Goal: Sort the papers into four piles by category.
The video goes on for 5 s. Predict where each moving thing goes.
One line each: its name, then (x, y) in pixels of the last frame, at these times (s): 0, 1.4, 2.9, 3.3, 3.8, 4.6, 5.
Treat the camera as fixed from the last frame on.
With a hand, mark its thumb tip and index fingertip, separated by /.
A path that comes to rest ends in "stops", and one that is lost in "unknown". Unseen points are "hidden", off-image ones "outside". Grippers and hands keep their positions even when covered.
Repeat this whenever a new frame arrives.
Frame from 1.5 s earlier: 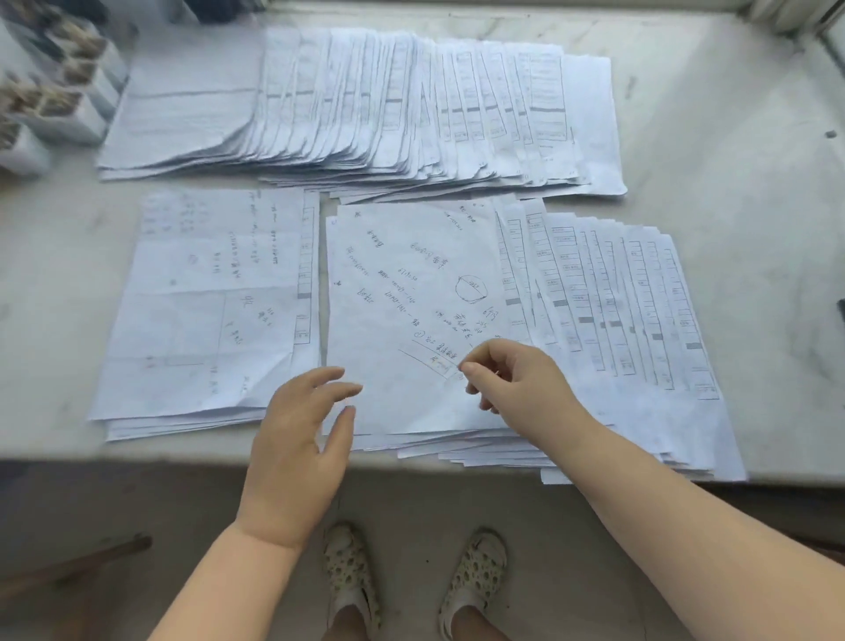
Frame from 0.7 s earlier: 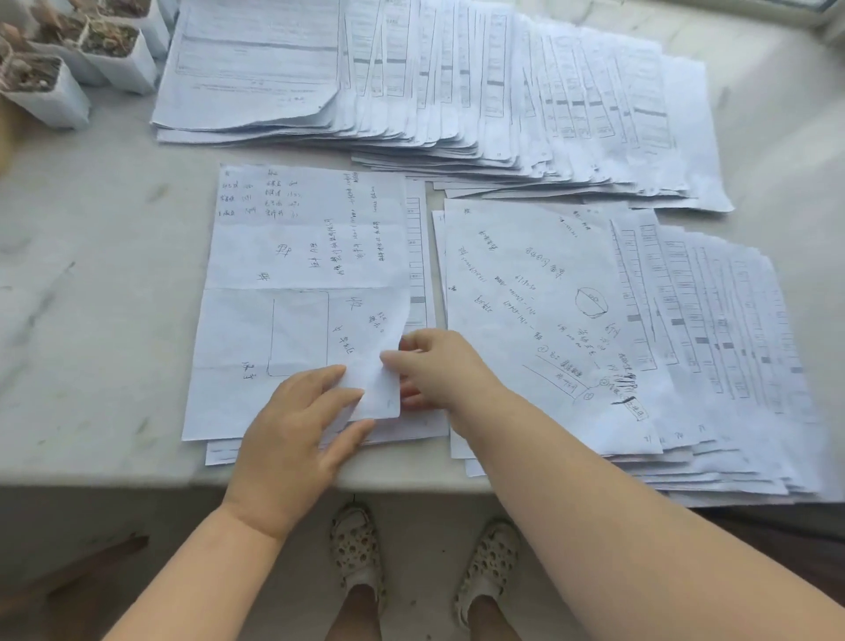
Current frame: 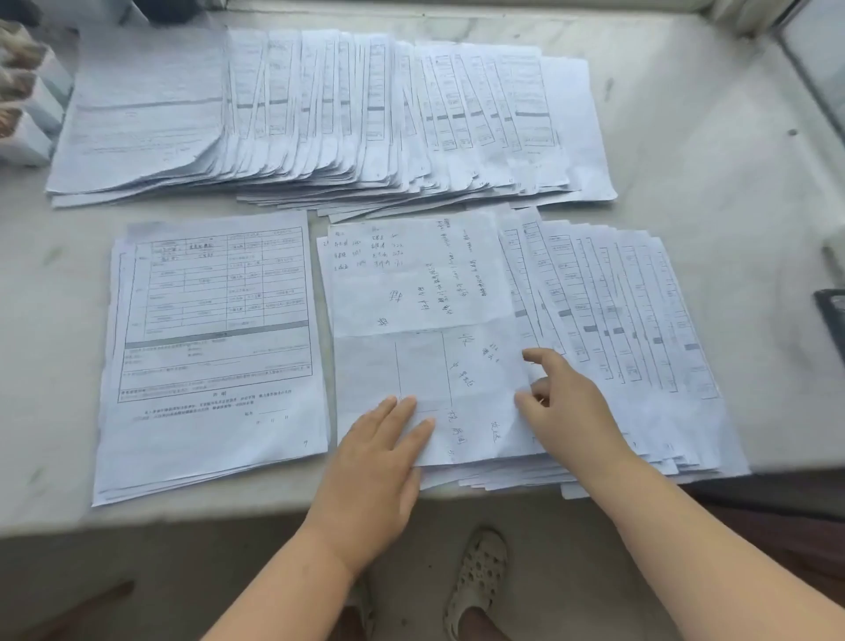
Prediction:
creased handwritten sheet: (429, 337) (398, 319) stops
stapled printed form: (218, 350) (193, 340) (399, 96) outside (220, 12) (215, 33) (210, 24)
left hand: (411, 467)/(422, 433) (196, 387)/(200, 426) outside/(5, 251) (165, 182)/(157, 145) (210, 173)/(202, 141) (202, 183)/(194, 151) (184, 171)/(190, 145)
right hand: (526, 390)/(519, 352) (290, 419)/(302, 353) (383, 225)/(382, 194) (310, 62)/(295, 51) (241, 98)/(229, 88) (240, 100)/(234, 99) (227, 89)/(217, 81)

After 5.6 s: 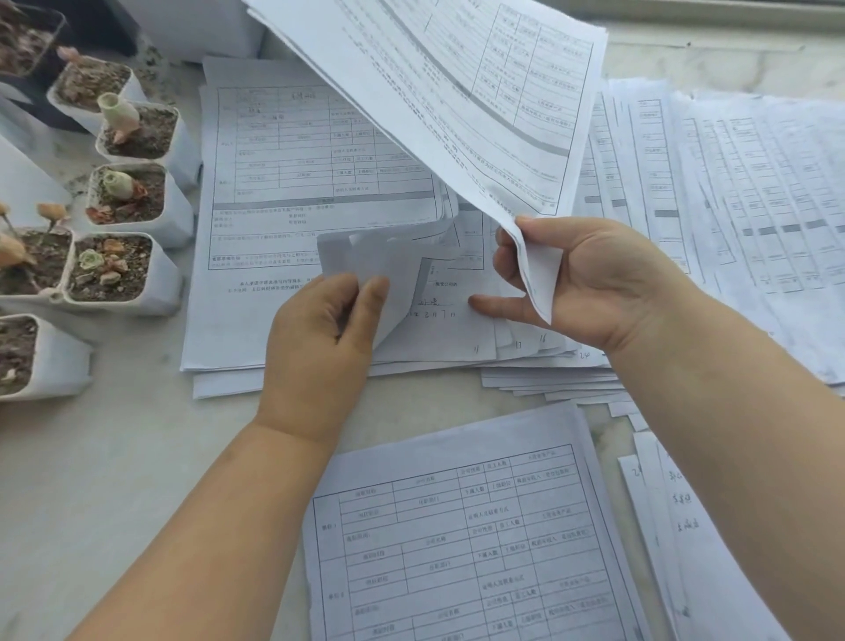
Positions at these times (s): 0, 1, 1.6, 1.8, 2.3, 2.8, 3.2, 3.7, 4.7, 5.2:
stapled printed form: (462, 99) (548, 47) (370, 211) (386, 211) hidden hidden hidden hidden hidden hidden
stapled printed form: (475, 542) (475, 542) (475, 542) (475, 542) (475, 542) (475, 542) (475, 542) (448, 544) (452, 552) (442, 532)
sheaf of printed forms: (317, 211) (311, 254) (308, 166) (338, 157) (322, 209) (314, 206) stops
left hand: (378, 274)/(344, 337) (312, 297)/(313, 276) (263, 269)/(261, 221) (283, 271)/(284, 215) (401, 357)/(398, 303) outside/(511, 637) outside outside outside outside
right hand: (502, 223)/(485, 204) (560, 205)/(557, 168) (432, 252)/(440, 253) (438, 257)/(465, 269) (499, 235)/(487, 258) outside outside outside outside outside

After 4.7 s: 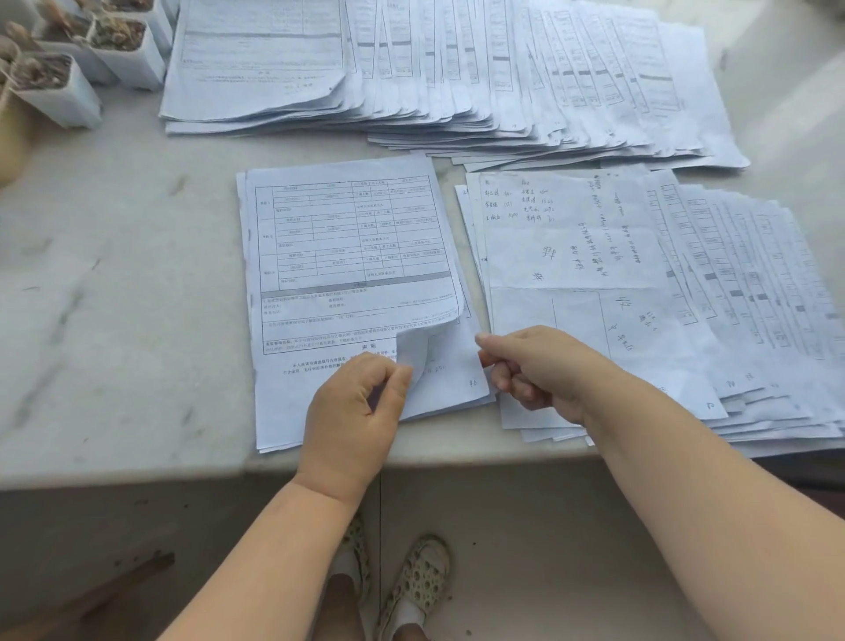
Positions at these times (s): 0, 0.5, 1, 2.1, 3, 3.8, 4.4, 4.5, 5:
stapled printed form: (359, 293) (359, 304) (613, 54) (585, 2) (532, 26) (507, 29) (499, 31) (490, 26) (497, 31)
fanned bunch of printed forms: hidden hidden hidden (501, 24) (496, 50) (485, 74) (482, 70) (484, 67) (491, 66)
left hand: (400, 365)/(393, 397) (397, 371)/(421, 381) (346, 172)/(365, 155) (550, 137)/(520, 114) (482, 100)/(503, 80) (536, 136)/(522, 118) (509, 118)/(510, 104) (513, 111)/(509, 97) (534, 114)/(528, 121)
right hand: (475, 337)/(480, 367) (452, 343)/(442, 345) (673, 75)/(680, 45) (606, 42)/(601, 36) (575, 57)/(569, 41) (564, 70)/(565, 44) (546, 69)/(535, 52) stops

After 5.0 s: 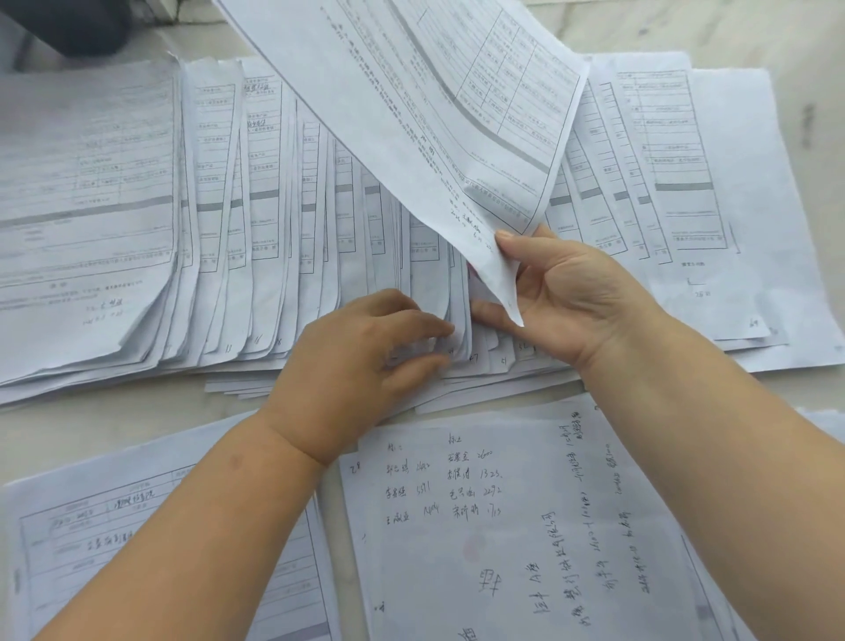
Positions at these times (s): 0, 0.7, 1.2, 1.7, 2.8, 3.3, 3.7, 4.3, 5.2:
stapled printed form: (436, 112) (430, 116) (442, 118) (447, 124) (487, 97) (427, 58) (524, 141) (365, 211) hidden
fanned bunch of printed forms: (389, 244) (388, 246) (378, 236) (379, 235) (380, 210) (370, 207) (81, 102) (290, 143) (351, 204)
left hand: (454, 349)/(456, 331) (444, 339)/(446, 344) (378, 309)/(422, 293) (453, 342)/(436, 336) (447, 346)/(435, 336) (363, 351)/(370, 249) (96, 268)/(107, 257) (227, 274)/(220, 217) (302, 477)/(308, 405)
right hand: (483, 239)/(472, 202) (481, 243)/(472, 208) (484, 243)/(475, 213) (484, 243)/(486, 218) (486, 215)/(490, 189) (457, 209)/(449, 176) (620, 261)/(583, 239) (415, 266)/(405, 266) outside

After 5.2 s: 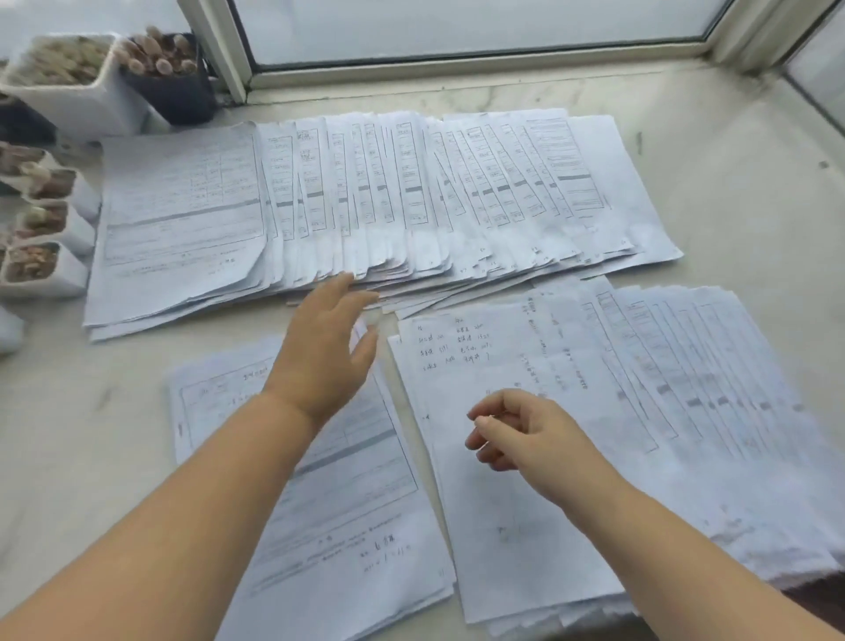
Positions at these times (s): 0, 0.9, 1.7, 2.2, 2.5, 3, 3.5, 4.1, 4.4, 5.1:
stapled printed form: (330, 489) (289, 515) (284, 517) (282, 520) (267, 514) (283, 498) (591, 108) (442, 72) (363, 122) (361, 135)
left hand: (374, 328)/(372, 290) (360, 598)/(368, 582) (348, 584)/(360, 589) (343, 584)/(329, 615) (318, 556)/(305, 549) (351, 628)/(362, 640) (198, 405)/(200, 366) (356, 283)/(328, 249) (345, 272)/(325, 262) (287, 251)/(289, 240)
right hand: (482, 424)/(469, 425) (435, 533)/(430, 548) (413, 558)/(425, 581) (431, 529)/(415, 541) (475, 523)/(459, 531) (378, 536)/(379, 537) (566, 274)/(567, 259) (410, 181)/(404, 161) (359, 220)/(353, 203) (365, 222)/(355, 206)

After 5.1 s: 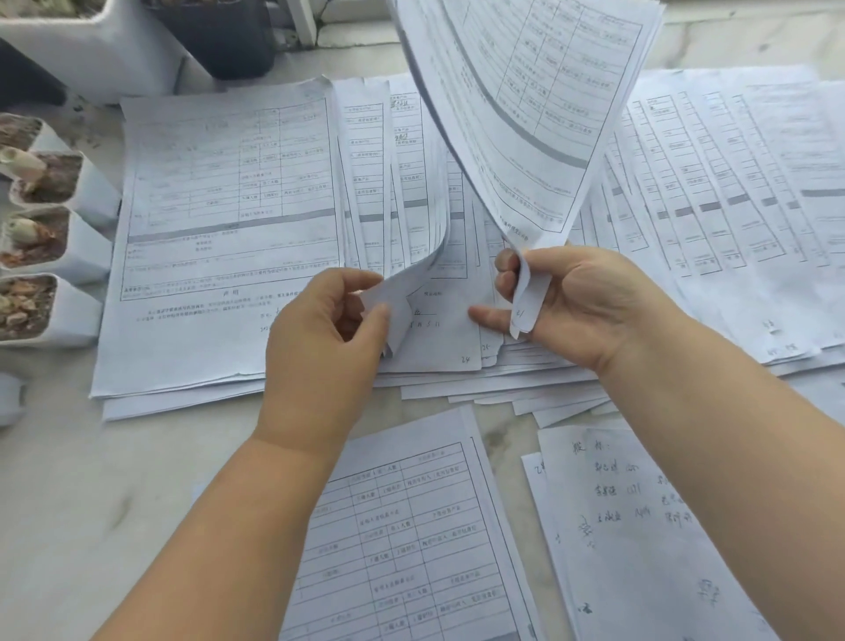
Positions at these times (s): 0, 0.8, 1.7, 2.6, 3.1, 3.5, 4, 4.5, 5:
stapled printed form: (528, 119) (435, 110) (423, 97) (375, 208) (428, 326) (429, 316) (432, 318) hidden hidden
sheaf of printed forms: (244, 231) (236, 239) (229, 235) (117, 134) (228, 233) (219, 231) (212, 235) (191, 244) (176, 303)
left hand: (383, 303)/(392, 294) (417, 266)/(378, 318) (388, 340)/(403, 248) (114, 261)/(99, 249) (346, 345)/(370, 279) (353, 303)/(339, 322) (365, 307)/(359, 312) (393, 344)/(384, 302) (423, 598)/(415, 501)
right hand: (503, 260)/(492, 235) (475, 250)/(459, 219) (460, 235)/(447, 204) (481, 276)/(453, 263) (439, 284)/(446, 292) (421, 263)/(442, 283) (415, 262)/(441, 283) (477, 263)/(472, 280) outside

